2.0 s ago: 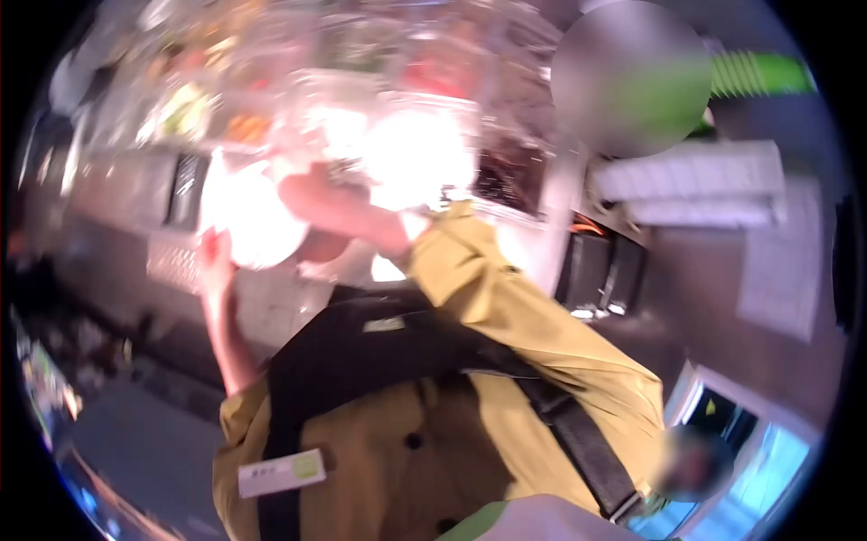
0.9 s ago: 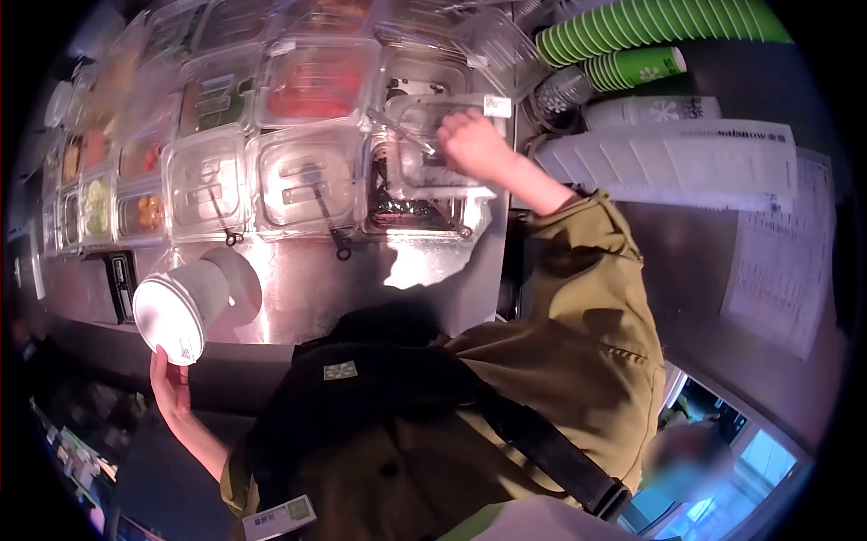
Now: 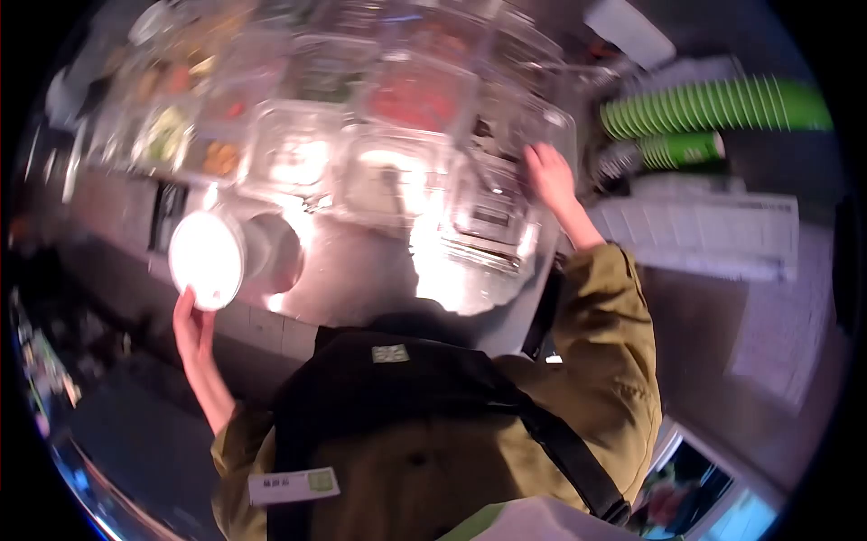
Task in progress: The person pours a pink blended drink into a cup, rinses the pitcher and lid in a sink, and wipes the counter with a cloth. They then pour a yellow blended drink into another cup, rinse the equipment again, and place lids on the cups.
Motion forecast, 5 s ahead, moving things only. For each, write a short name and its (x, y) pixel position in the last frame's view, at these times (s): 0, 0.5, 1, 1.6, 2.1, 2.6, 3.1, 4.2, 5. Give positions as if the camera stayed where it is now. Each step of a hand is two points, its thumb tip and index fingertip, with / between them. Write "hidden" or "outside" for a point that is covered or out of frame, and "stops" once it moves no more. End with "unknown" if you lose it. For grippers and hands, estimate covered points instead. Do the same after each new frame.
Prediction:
white lidded tub: (214, 257) (144, 316) (71, 258) (68, 208) (67, 202) (65, 202) (61, 207) (57, 226) (58, 279)
clear square bin lid: (528, 130) (440, 169) hidden hidden hidden hidden hidden hidden hidden
clear square bin lid: hidden hidden (184, 26) (181, 26) (153, 80) stops
left hand: (186, 288)/(196, 276) (139, 357)/(141, 334) (64, 284)/(67, 272) (56, 228)/(62, 222) (55, 219)/(61, 215) (53, 220)/(59, 216) (51, 224)/(59, 222) (48, 246)/(54, 243) (56, 301)/(60, 296)
right hand: (531, 165)/(530, 154) (248, 189)/(231, 164) outside (172, 30)/(179, 21) (135, 72)/(139, 62) unknown

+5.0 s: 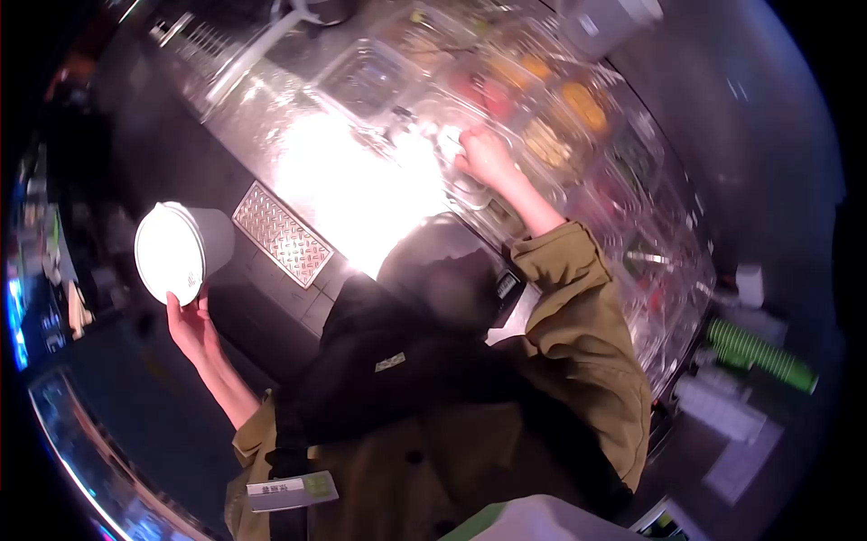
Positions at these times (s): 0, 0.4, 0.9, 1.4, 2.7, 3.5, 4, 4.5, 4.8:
white lidded tub: (179, 252) (129, 251) (78, 182) (68, 157) (165, 49) hidden hidden hidden hidden
steel fridge door: hidden hidden (83, 113) (83, 113) (120, 79) (106, 47) hidden hidden hidden
left hand: (169, 294)/(172, 278) (123, 283)/(128, 271) (75, 200)/(78, 196) (63, 167)/(66, 167) (165, 51)/(165, 52) (94, 68)/(94, 72) (126, 4)/(129, 5) outside outside
right hand: (463, 157)/(469, 146) (394, 72)/(415, 52) (153, 83)/(165, 70) (116, 79)/(119, 75) (105, 107)/(113, 100) (99, 59)/(102, 56) outside outside outside

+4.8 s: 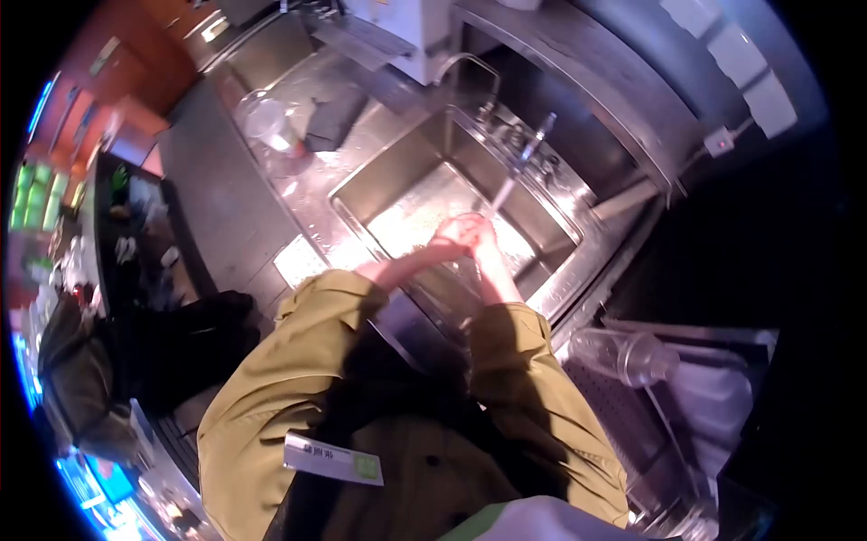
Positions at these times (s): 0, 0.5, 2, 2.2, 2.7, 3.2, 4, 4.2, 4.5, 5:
faucet handle: (549, 168) (552, 173) (311, 7) stops
clear blender pitcher for pink drink: hidden hidden hidden outside outside (213, 32) (168, 211) (159, 208) (165, 188) (198, 109)
black square pitcher lid: hidden hidden hidden hidden outside (322, 27) (292, 99) stops
clear plastic cup for pink drink: (286, 161) (286, 161) (286, 161) (286, 161) (286, 161) (286, 161) (286, 161) (300, 150) (302, 141) (300, 75)
left hand: (477, 230)/(484, 228) (478, 277)/(471, 252) outside unknown
right hand: (468, 217)/(458, 220) (544, 194)/(568, 184) outside outside outside (206, 40)/(204, 42) (146, 230)/(144, 227) (146, 222)/(145, 217) (142, 206)/(141, 203) (172, 126)/(172, 128)

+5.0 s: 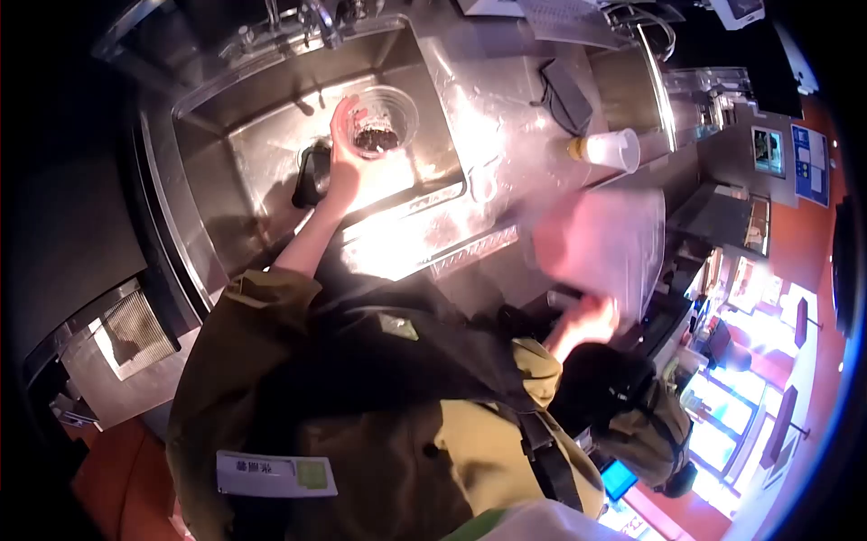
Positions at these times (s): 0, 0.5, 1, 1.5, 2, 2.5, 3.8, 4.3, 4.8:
clear blender pitcher for pink drink: (599, 246) (445, 125) (378, 103) (372, 98) (374, 95) (404, 94) (393, 88) (396, 81) (374, 95)
clear plastic cup for pink drink: (379, 122) (385, 149) (367, 141) (367, 143) (368, 140) (375, 122) (391, 126) (386, 130) (388, 135)
left hand: (399, 150)/(348, 98) (386, 166)/(376, 118) (369, 149)/(346, 109) (370, 152)/(346, 114) (375, 147)/(343, 111) (380, 137)/(343, 101) (396, 137)/(368, 104) (390, 136)/(362, 105) (396, 140)/(367, 114)
right hand: (609, 294)/(610, 293) (473, 136)/(472, 120) (408, 103)/(401, 97) (395, 89)/(392, 82) (397, 99)/(391, 93) (461, 93)/(457, 79) (423, 95)/(416, 87) (421, 85)/(416, 78) (393, 101)/(387, 96)

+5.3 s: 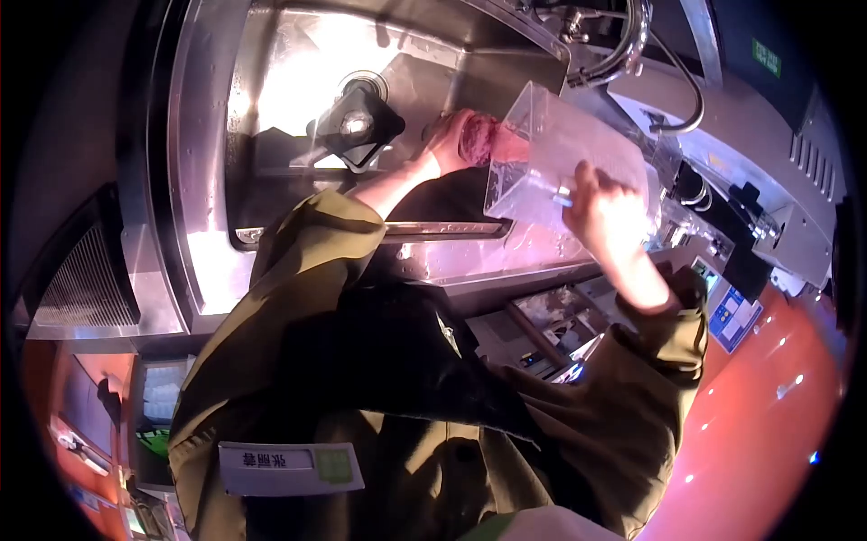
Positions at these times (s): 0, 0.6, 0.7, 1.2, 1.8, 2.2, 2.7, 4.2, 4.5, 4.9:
clear blender pitcher for pink drink: (569, 160) (568, 160) (572, 157) (587, 170) (546, 220) (617, 305) (593, 226) (553, 171) (556, 165) (556, 160)
clear plastic cup for pink drink: (473, 138) (475, 141) (476, 139) (477, 136) (336, 203) (374, 189) (459, 141) (468, 134) stops
left hand: (482, 158)/(473, 114) (485, 162)/(480, 116) (484, 157)/(479, 113) (487, 154)/(483, 111) (379, 221)/(271, 196) (409, 209)/(334, 180) (460, 161)/(455, 108) (479, 151)/(470, 103) (478, 154)/(473, 107) (472, 150)/(467, 104)
right hand: (582, 182)/(582, 182) (578, 187)/(580, 177) (579, 185)/(579, 188) (596, 198)/(603, 192) (613, 208)/(592, 205) (641, 298)/(649, 270) (558, 242)/(587, 225) (543, 213)/(540, 218) (556, 205)/(557, 215) (557, 200)/(556, 207)

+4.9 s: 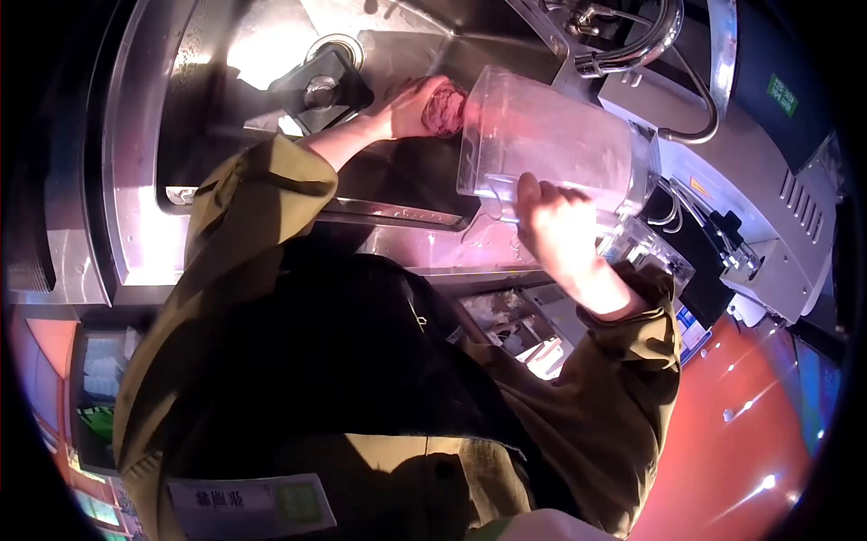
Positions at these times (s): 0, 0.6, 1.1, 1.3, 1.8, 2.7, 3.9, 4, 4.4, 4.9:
clear blender pitcher for pink drink: (551, 145) (544, 142) (549, 149) (543, 148) (549, 150) (438, 87) (389, 45) (389, 45) (389, 45) hidden
clear plastic cup for pink drink: (440, 108) (441, 112) (441, 116) (439, 114) (443, 110) (149, 307) (252, 490) (271, 499) (313, 493) (371, 470)
left hand: (443, 131)/(448, 80) (446, 133)/(450, 88) (444, 133)/(454, 92) (445, 132)/(454, 88) (444, 129)/(449, 78) (197, 287)/(112, 330) (249, 485)/(237, 492) (267, 491)/(272, 505) (306, 490)/(322, 495) (363, 472)/(379, 467)
right hand: (537, 196)/(535, 203) (536, 201)/(539, 201) (533, 198)/(531, 202) (528, 199)/(527, 200) (554, 207)/(557, 206) (506, 122)/(492, 116) (580, 103)/(576, 76) (575, 126)/(580, 104) (411, 294)/(404, 288) (254, 322)/(244, 314)

